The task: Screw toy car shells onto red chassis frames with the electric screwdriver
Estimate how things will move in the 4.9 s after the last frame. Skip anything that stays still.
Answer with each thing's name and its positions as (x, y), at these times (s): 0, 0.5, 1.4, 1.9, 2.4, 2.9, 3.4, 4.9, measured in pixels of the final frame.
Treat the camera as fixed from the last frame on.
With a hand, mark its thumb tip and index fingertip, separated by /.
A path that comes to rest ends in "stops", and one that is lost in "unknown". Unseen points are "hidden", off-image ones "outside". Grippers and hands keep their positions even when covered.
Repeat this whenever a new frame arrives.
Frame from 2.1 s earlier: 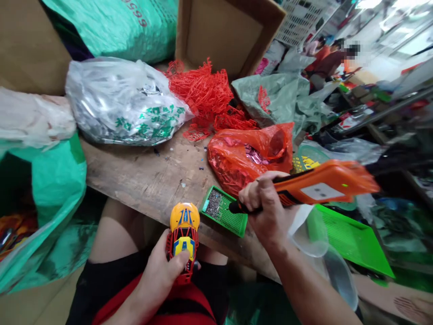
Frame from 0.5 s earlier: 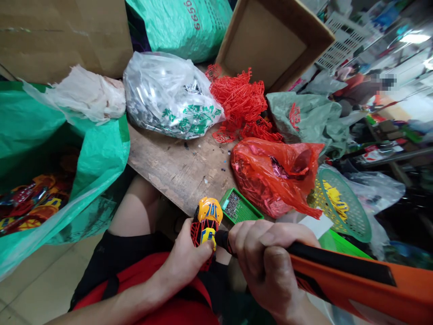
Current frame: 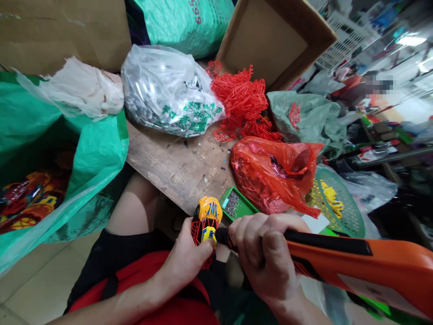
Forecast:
orange and black electric screwdriver: (321, 257) (351, 238) (342, 232) (335, 232) (331, 233) (331, 233) (370, 241) (348, 306)
left hand: (211, 239)/(203, 223) (214, 236)/(204, 225) (217, 233)/(203, 226) (216, 232)/(202, 225) (218, 233)/(202, 225) (219, 234)/(203, 225) (217, 233)/(202, 226) (215, 233)/(205, 226)
right hand: (271, 230)/(266, 253) (304, 213)/(296, 215) (299, 210)/(297, 216) (295, 211)/(294, 216) (293, 213)/(291, 218) (295, 212)/(291, 220) (322, 217)/(314, 220) (298, 281)/(287, 284)

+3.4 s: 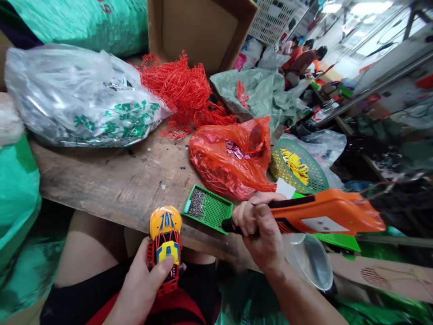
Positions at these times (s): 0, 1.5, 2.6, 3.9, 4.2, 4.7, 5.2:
orange and black electric screwdriver: (304, 215) outside (261, 299) (286, 215) (282, 215) (280, 215) (312, 248)
left hand: (177, 248)/(167, 242) (175, 249)/(170, 241) (179, 260)/(173, 237) stops
right hand: (260, 202)/(258, 206) (204, 320)/(200, 323) (203, 270)/(201, 271) (247, 202)/(248, 208) (244, 203)/(246, 208) (243, 202)/(245, 209) (268, 225)/(263, 232)

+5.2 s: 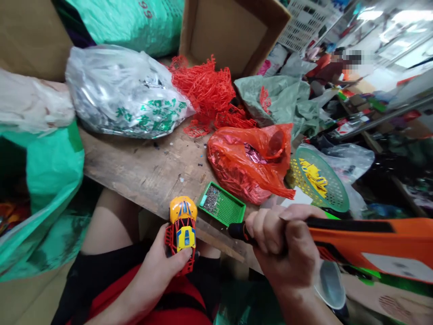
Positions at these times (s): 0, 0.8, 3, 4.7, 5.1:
orange and black electric screwdriver: (338, 242) hidden (309, 175) (266, 103) (266, 103)
left hand: (193, 243)/(184, 228) (197, 245)/(186, 229) (184, 252)/(185, 229) unknown
right hand: (294, 218)/(287, 225) (215, 299)/(204, 298) (244, 173)/(246, 164) (246, 148)/(250, 145) (244, 153)/(247, 152)

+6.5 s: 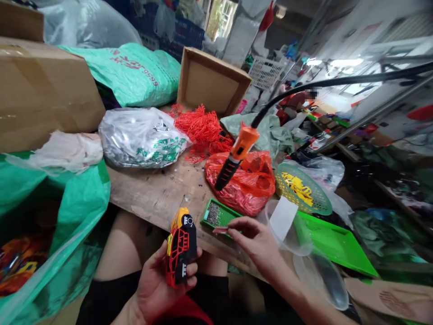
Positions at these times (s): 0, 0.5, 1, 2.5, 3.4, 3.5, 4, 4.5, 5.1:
yellow and red toy car: (182, 246) (182, 247) (184, 248) (186, 251) (189, 257) (190, 258) (192, 253) (183, 256) (184, 253)
small shiny silver car part: (221, 231) (221, 249) (215, 246) (194, 247) (195, 257) (194, 258) (187, 260) (181, 261) (183, 256)
left hand: (172, 241)/(192, 243) (172, 240)/(192, 243) (175, 244)/(195, 247) (182, 251)/(195, 248) (183, 253)/(196, 257) (183, 254)/(196, 259) (187, 254)/(198, 246) (185, 259)/(191, 253) (184, 252)/(189, 256)
right hand: (227, 228)/(229, 226) (229, 254)/(222, 247) (219, 257)/(214, 247) (193, 253)/(192, 247) (197, 251)/(203, 231) (194, 253)/(199, 234) (191, 253)/(194, 241) (184, 252)/(184, 246) (229, 205)/(232, 201)

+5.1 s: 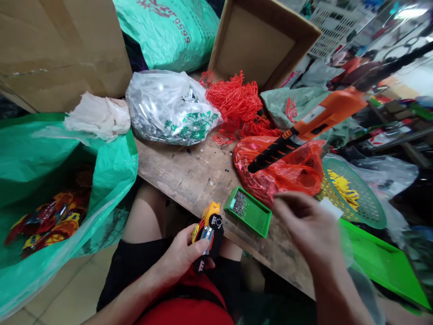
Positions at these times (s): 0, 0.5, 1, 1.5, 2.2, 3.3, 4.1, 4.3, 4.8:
orange and black electric screwdriver: (306, 128) (299, 116) (319, 185) (314, 188) (316, 191) (339, 254) (336, 240) (335, 236) (328, 224)
yellow and red toy car: (208, 237) (211, 238) (218, 242) (222, 241) stops
small shiny silver car part: (207, 239) (209, 241) (216, 244) (220, 244) (222, 244) (227, 243) stops
left hand: (210, 238)/(211, 239) (215, 240)/(213, 242) (223, 243)/(220, 244) (229, 240)/(224, 242) (230, 240)/(222, 242) (233, 244)/(225, 240) (234, 239)/(227, 239) stops
right hand: (269, 199)/(273, 194) (263, 116)/(267, 115) (285, 177)/(286, 175) (283, 175)/(286, 181) (287, 177)/(287, 185) (299, 236)/(292, 243) (289, 216)/(290, 240) (288, 212)/(287, 239) (277, 203)/(279, 226)

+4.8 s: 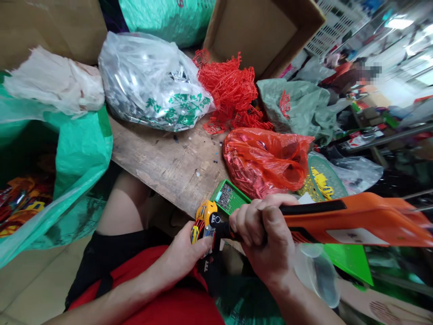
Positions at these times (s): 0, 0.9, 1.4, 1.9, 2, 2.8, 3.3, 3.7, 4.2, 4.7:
orange and black electric screwdriver: (315, 223) (309, 191) (298, 187) (296, 187) (299, 188) (368, 293) (340, 281) (337, 270) (333, 261) (366, 245)
right hand: (264, 200)/(264, 224) (280, 174)/(279, 184) (271, 172)/(271, 181) (269, 172)/(268, 183) (273, 172)/(272, 183) (322, 273)/(312, 287) (291, 260)/(289, 269) (285, 246)/(282, 261) (278, 234)/(277, 259) (303, 219)/(295, 219)

